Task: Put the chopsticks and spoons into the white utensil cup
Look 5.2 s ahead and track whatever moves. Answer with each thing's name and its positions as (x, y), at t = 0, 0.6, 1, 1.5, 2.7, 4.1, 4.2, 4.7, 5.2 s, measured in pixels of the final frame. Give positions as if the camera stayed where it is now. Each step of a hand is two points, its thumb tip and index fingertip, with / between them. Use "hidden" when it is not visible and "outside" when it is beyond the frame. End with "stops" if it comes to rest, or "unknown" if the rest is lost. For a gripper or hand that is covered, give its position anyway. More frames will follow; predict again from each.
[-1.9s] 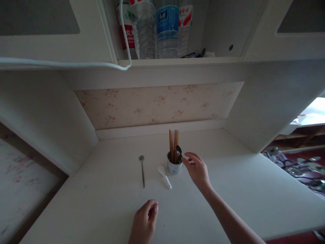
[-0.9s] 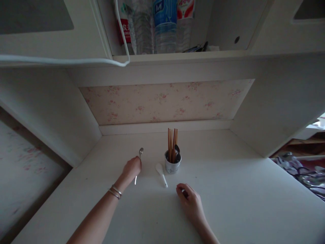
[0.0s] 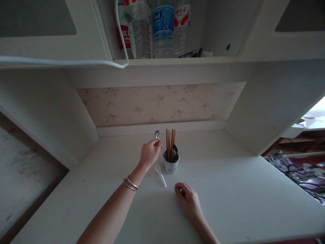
white ceramic spoon: (160, 174) (160, 174) (160, 174) (160, 174) (156, 170) (190, 145) (188, 137) (179, 129) (170, 131)
white utensil cup: (171, 163) (171, 163) (171, 163) (171, 163) (171, 163) (167, 148) (167, 148) (169, 146) (171, 145)
bunch of wooden chopsticks: (171, 144) (171, 144) (171, 144) (171, 144) (171, 144) (175, 137) stops
left hand: (161, 142)/(162, 145) (164, 153)/(165, 155) (164, 153)/(164, 155) (165, 154)/(163, 153) (143, 195)/(142, 206) (171, 152)/(162, 140) (172, 151)/(164, 137) (173, 149)/(169, 138) (174, 150)/(171, 138)
right hand: (178, 187)/(175, 189) (177, 188)/(174, 190) (177, 188)/(175, 189) (177, 188)/(175, 190) (158, 175)/(161, 174) (187, 147)/(187, 148) (184, 140)/(185, 139) (177, 131)/(178, 132) (170, 132)/(172, 134)

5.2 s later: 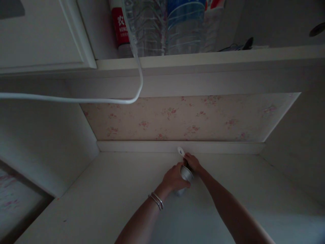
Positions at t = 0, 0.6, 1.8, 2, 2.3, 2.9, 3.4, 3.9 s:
white ceramic spoon: (182, 154) (189, 157) outside outside outside outside (143, 205) (160, 207)
white utensil cup: (184, 179) (184, 198) (167, 240) outside (168, 243) (168, 243) (170, 228) (172, 230)
bunch of wooden chopsticks: (187, 165) (189, 181) (173, 205) stops
left hand: (189, 187)/(185, 166) (187, 213)/(182, 193) outside/(163, 218) outside/(153, 218) outside outside (138, 219)/(139, 222) (158, 217)/(158, 223)
right hand: (183, 155)/(185, 157) (192, 160)/(189, 162) outside outside outside outside outside/(175, 212) outside/(173, 221)

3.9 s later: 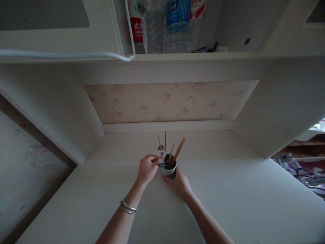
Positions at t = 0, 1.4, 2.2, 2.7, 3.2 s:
long thin metal spoon: (161, 149) (161, 149) (176, 139) (206, 136) (208, 136)
white ceramic spoon: (161, 157) (163, 162) (179, 148) hidden hidden
white utensil cup: (169, 169) (169, 169) (183, 155) (210, 151) (211, 151)
bunch of wooden chopsticks: (172, 152) (172, 152) (187, 140) (216, 137) (218, 137)
left hand: (161, 157)/(161, 162) (150, 193)/(151, 195) (148, 207)/(150, 209) stops
right hand: (166, 177)/(170, 165) (165, 177)/(170, 165) (179, 160)/(184, 149) (204, 152)/(211, 146) (205, 154)/(214, 149)

